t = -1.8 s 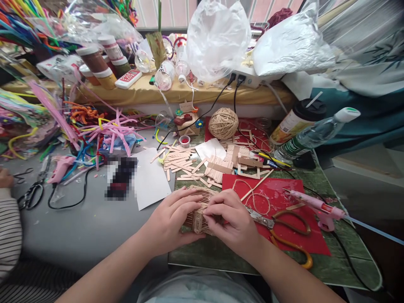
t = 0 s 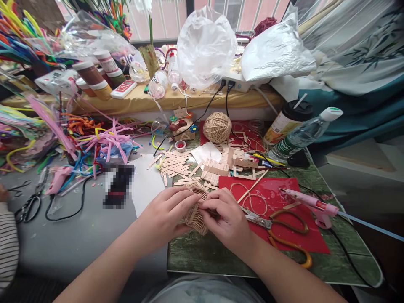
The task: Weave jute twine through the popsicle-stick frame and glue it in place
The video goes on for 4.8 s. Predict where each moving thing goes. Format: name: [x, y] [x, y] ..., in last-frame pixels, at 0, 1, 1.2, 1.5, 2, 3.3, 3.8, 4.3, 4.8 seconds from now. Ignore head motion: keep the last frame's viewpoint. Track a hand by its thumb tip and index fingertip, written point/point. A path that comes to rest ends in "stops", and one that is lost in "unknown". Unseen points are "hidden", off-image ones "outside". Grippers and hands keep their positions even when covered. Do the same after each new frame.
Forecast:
twine-woven popsicle-stick basket: [197, 210] [198, 211] [197, 211] [198, 211] [200, 207] [205, 217] [200, 215] stops
loose jute twine strand: [246, 196] [247, 196] [246, 196] [247, 197] [248, 195] [247, 193] [245, 196] [233, 200] [232, 198]
left hand: [193, 222]/[201, 199] [193, 222]/[200, 195] [195, 224]/[200, 201] [194, 224]/[200, 202] [190, 221]/[195, 197] [187, 223]/[187, 199] [186, 222]/[184, 197] [184, 226]/[182, 198] [183, 225]/[182, 197]
right hand: [204, 208]/[200, 209] [204, 208]/[200, 208] [204, 209]/[199, 209] [205, 207]/[201, 207] [213, 210]/[208, 201] [228, 206]/[223, 207] [225, 205]/[223, 208] [223, 212]/[222, 204] [237, 196]/[233, 194]

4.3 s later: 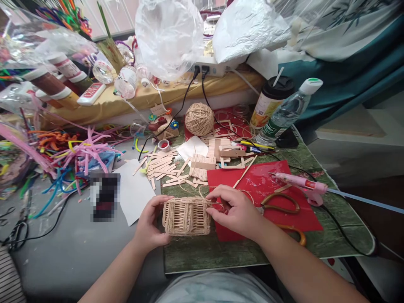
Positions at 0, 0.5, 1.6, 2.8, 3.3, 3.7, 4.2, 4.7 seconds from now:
loose jute twine strand: [218, 195] [216, 194] [212, 200] [211, 190] [211, 190] [213, 188] [216, 187] [218, 189]
left hand: [174, 229]/[168, 202] [172, 229]/[167, 200] [174, 230]/[168, 203] [161, 203]/[160, 190] [134, 195]/[141, 209] [149, 198]/[148, 198] [132, 195]/[140, 212] [194, 239]/[196, 203]
right hand: [209, 209]/[208, 202] [221, 191]/[216, 190] [214, 205]/[216, 214] [207, 210]/[206, 217] [207, 210]/[206, 216] [208, 210]/[207, 216] [208, 210]/[208, 215] [212, 210]/[212, 214]

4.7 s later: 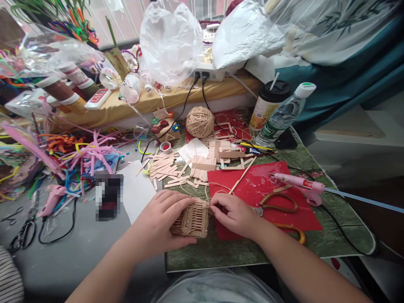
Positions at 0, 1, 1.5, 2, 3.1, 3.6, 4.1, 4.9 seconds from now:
twine-woven popsicle-stick basket: [190, 219] [194, 212] [194, 211] [195, 211] [192, 213] [190, 210] stops
left hand: [195, 236]/[197, 201] [199, 234]/[197, 205] [199, 233]/[197, 205] [201, 243]/[192, 199] [189, 222]/[193, 213] [190, 220]/[192, 207] [183, 223]/[181, 192] [187, 250]/[176, 198]
right hand: [212, 209]/[213, 213] [213, 211]/[216, 212] [213, 207]/[215, 205] [214, 204]/[204, 198] [214, 207]/[200, 203] [211, 207]/[200, 202] [212, 205]/[201, 200] [210, 215]/[199, 210]

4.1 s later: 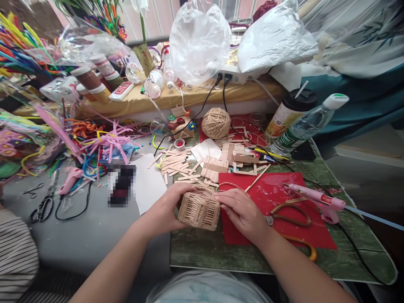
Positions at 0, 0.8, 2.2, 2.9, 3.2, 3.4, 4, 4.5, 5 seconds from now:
twine-woven popsicle-stick basket: [199, 209] [197, 209] [192, 215] [196, 216] [201, 218] stops
loose jute twine strand: [228, 186] [228, 188] [226, 188] [224, 189] [224, 189] [224, 189] [226, 188] [234, 189] [238, 188]
left hand: [192, 220]/[194, 189] [195, 246]/[190, 193] [192, 238]/[185, 185] [198, 244]/[197, 197] [212, 247]/[207, 194] [212, 248]/[205, 195] [212, 245]/[207, 198] [202, 232]/[208, 196] [198, 232]/[202, 191]
right hand: [224, 206]/[215, 199] [221, 215]/[212, 209] [218, 210]/[209, 205] [223, 210]/[214, 201] [213, 205]/[207, 203] [213, 204]/[208, 206] [216, 205]/[213, 206] [225, 212]/[221, 214] [222, 206]/[219, 210]

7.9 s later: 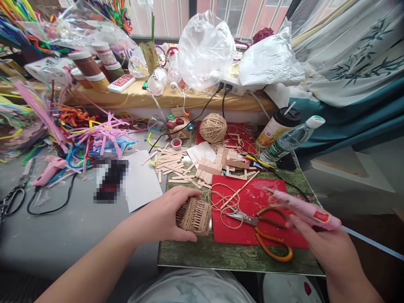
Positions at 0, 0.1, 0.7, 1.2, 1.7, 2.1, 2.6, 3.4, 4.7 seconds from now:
pink hot glue gun with long glue stick: hidden [285, 221] [229, 210] [228, 209] [230, 210] [231, 209] [242, 212] [289, 205] [287, 195]
loose jute twine strand: [224, 202] [224, 202] [224, 202] [224, 202] [224, 202] [224, 202] [224, 202] [224, 202] [217, 187]

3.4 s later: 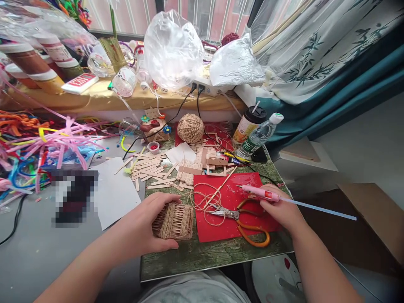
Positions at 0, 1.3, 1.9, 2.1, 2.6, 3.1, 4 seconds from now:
pink hot glue gun with long glue stick: [263, 194] [257, 187] stops
loose jute twine strand: [207, 200] [191, 190] [193, 190] [193, 190] [200, 189] [202, 190] [202, 191]
left hand: [175, 240]/[178, 200] [176, 249]/[175, 196] [176, 250]/[176, 202] [176, 250]/[177, 204] [177, 251]/[176, 192] [162, 226]/[162, 185] [140, 173]/[143, 174]
right hand: [262, 201]/[255, 195] [182, 201]/[178, 204] [184, 209]/[180, 210] [185, 208]/[181, 210] [188, 210]/[183, 213] [188, 209]/[185, 214] [191, 205]/[188, 208]

